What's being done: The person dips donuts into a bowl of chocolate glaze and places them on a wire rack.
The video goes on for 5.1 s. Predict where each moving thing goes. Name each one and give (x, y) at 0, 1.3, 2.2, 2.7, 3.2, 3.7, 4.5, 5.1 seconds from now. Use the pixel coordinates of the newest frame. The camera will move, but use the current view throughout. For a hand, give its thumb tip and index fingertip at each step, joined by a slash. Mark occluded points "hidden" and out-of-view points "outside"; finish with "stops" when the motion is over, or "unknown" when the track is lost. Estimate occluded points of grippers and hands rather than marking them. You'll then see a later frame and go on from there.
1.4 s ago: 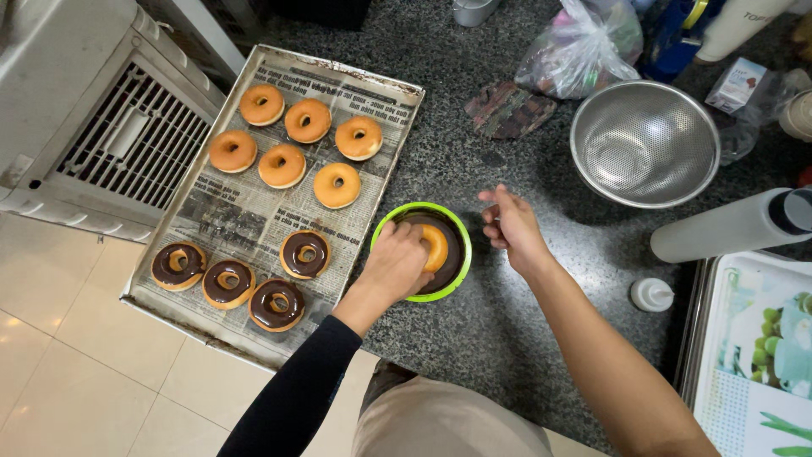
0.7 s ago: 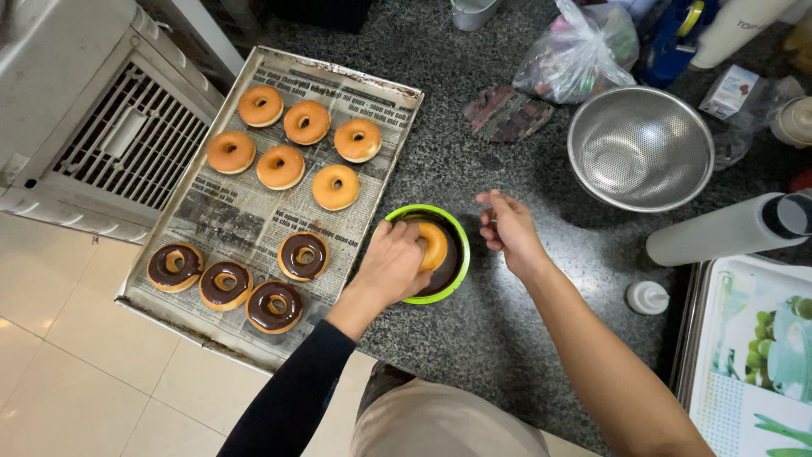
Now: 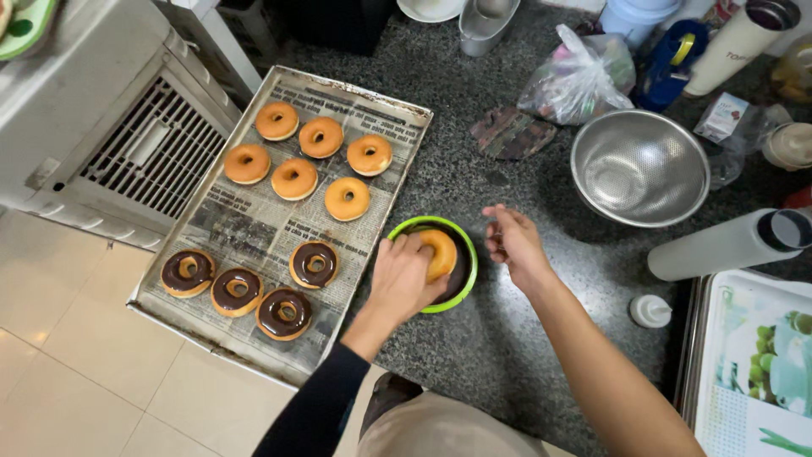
ring donut: (431, 254) (263, 204) (265, 239) stops
ring donut: (346, 198) (346, 198) (325, 183) (320, 180) (379, 193) (400, 221) (426, 262) (426, 263)
left hand: (447, 280)/(432, 258) (200, 202)/(221, 200) (195, 188)/(199, 172) (238, 183)/(235, 171) (357, 197)/(374, 201) (411, 234)/(391, 226) (432, 289)/(424, 270) (431, 289)/(422, 270)
right hand: (498, 209)/(486, 215) (278, 191)/(267, 180) (291, 181)/(291, 144) (305, 204)/(299, 142) (367, 226)/(383, 147) (445, 235)/(451, 192) (489, 220)/(486, 216) (488, 220)/(485, 216)

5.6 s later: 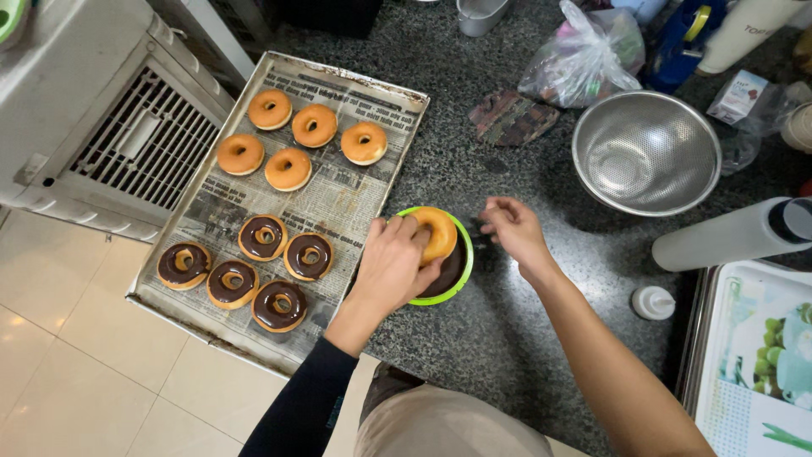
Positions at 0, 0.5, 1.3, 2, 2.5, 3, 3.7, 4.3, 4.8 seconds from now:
ring donut: (430, 235) (430, 242) (347, 213) (206, 191) (219, 211) stops
ring donut: (288, 169) (288, 169) (288, 169) (288, 169) (288, 169) (284, 155) (361, 180) (405, 226) (428, 251)
left hand: (436, 263)/(427, 241) (438, 270)/(425, 248) (302, 223)/(329, 206) (130, 175)/(161, 186) (160, 173)/(169, 180) (166, 168)/(170, 163) (324, 187)/(342, 188) (417, 251)/(394, 236) (435, 284)/(424, 262)
right hand: (489, 206)/(486, 202) (493, 198)/(490, 195) (387, 210)/(372, 190) (216, 173)/(210, 170) (220, 165)/(225, 159) (262, 171)/(236, 119) (338, 215)/(352, 136) (474, 206)/(476, 188) (497, 208)/(493, 205)

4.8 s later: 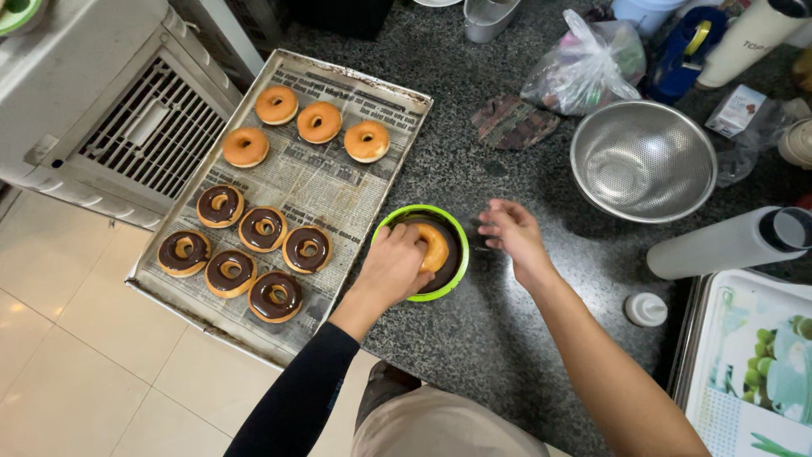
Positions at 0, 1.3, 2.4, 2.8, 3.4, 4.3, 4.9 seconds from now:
ring donut: (425, 248) (428, 235) (394, 218) (341, 189) (340, 195) (333, 199) (333, 199)
ring donut: (245, 147) (245, 147) (245, 147) (245, 147) (245, 147) (248, 134) (309, 142)
left hand: (430, 278)/(420, 256) (435, 262)/(422, 237) (357, 212)/(378, 211) (299, 181)/(315, 175) (308, 166)/(313, 179) (231, 124)/(214, 127) (307, 150)/(267, 105)
right hand: (494, 206)/(490, 203) (497, 208)/(495, 208) (481, 197)/(476, 188) (371, 189)/(358, 167) (361, 182)/(357, 185) (294, 116)/(291, 118) (310, 112)/(295, 119)

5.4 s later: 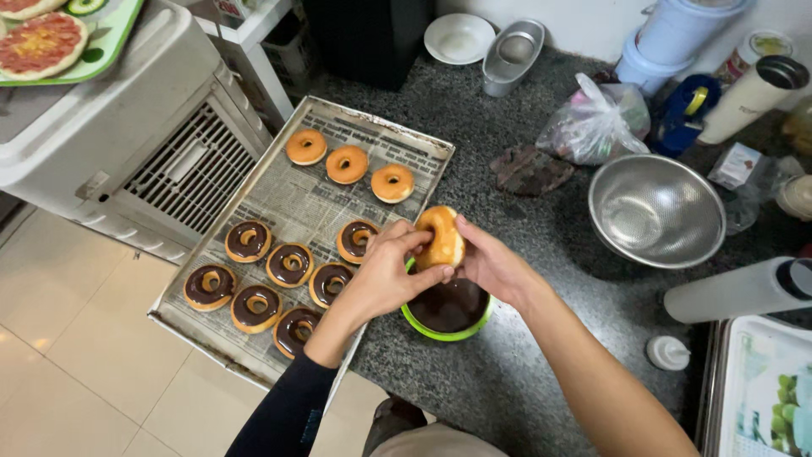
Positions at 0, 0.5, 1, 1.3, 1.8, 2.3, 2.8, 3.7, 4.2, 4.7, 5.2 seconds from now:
ring donut: (439, 239) (438, 273) (450, 291) (450, 293) (450, 295) (454, 288) (452, 269) (320, 196) (319, 213) (312, 220) (312, 220)
ring donut: (392, 183) (392, 183) (392, 183) (392, 183) (392, 183) (392, 183) (392, 183) (392, 183) (392, 183) (382, 172) (372, 170)
left hand: (449, 274)/(432, 238) (449, 304)/(436, 277) (454, 320)/(443, 300) (455, 320)/(445, 300) (455, 319)/(444, 301) (466, 313)/(453, 294) (457, 293)/(444, 274) (271, 189)/(286, 191) (287, 173)/(286, 207) (281, 159)/(282, 160) (320, 177)/(324, 173)
right hand: (462, 220)/(433, 226) (519, 222)/(500, 230) (524, 237)/(509, 244) (525, 241)/(514, 245) (524, 243)/(515, 244) (527, 240)/(516, 244) (531, 240)/(519, 241) (345, 188)/(336, 177) (342, 199)/(339, 202) (360, 187)/(362, 135) (352, 176)/(374, 125)

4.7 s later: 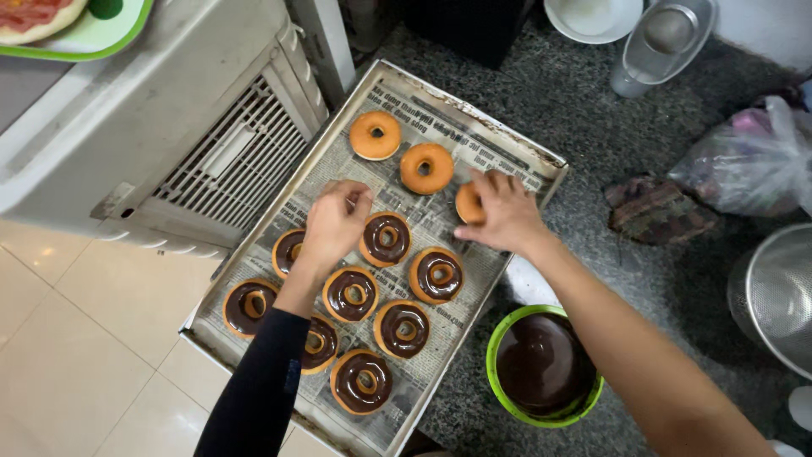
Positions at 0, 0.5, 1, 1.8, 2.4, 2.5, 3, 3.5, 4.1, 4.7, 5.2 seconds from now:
ring donut: (480, 203) (480, 216) (567, 319) (564, 383) (559, 397) (557, 395) (554, 393) (588, 400) (581, 402) (515, 343) (386, 241)
left hand: (369, 194)/(366, 190) (429, 243)/(431, 231) (592, 384)/(586, 363) outside/(584, 417) outside/(574, 433) outside/(568, 432) outside/(563, 430) outside/(616, 448) outside/(610, 446) (495, 378)/(533, 358) (337, 258)/(345, 247)
right hand: (459, 233)/(472, 162) (473, 248)/(508, 170) (615, 385)/(613, 288) (715, 363)/(681, 339) (678, 368)/(661, 366) (676, 369)/(660, 364) (676, 372)/(659, 364) (677, 371)/(661, 364) (691, 383)/(674, 370) (648, 386)/(622, 360) (441, 270)/(421, 243)

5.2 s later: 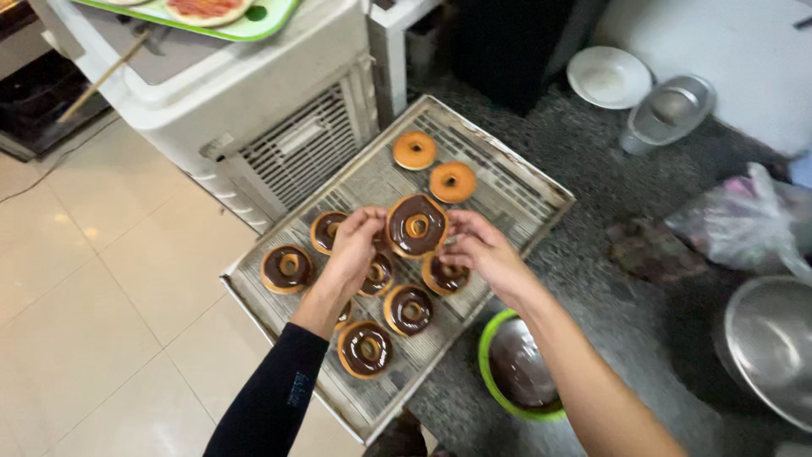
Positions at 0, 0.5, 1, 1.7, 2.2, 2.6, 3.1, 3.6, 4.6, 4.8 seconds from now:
ring donut: (416, 225) (379, 187) (370, 198) stops
ring donut: (452, 182) (452, 182) (447, 168) (471, 186) (562, 303) (578, 351) (538, 373) (535, 374) (559, 367) (548, 374)
left hand: (378, 222)/(386, 216) (354, 150)/(351, 173) (351, 146)/(351, 149) (445, 187)/(442, 168) (596, 376)/(577, 320) (618, 422)/(595, 373) (555, 424)/(548, 396) (551, 422)/(542, 393) (590, 424)/(578, 386) (580, 426)/(567, 392)
right hand: (460, 238)/(447, 217) (407, 179)/(401, 176) (423, 164)/(433, 127) (495, 149)/(462, 160) (630, 297)/(562, 292) (660, 349)/(591, 345) (645, 357)/(616, 357) (639, 361)/(611, 361) (653, 363)/(619, 361) (657, 366)/(624, 363)

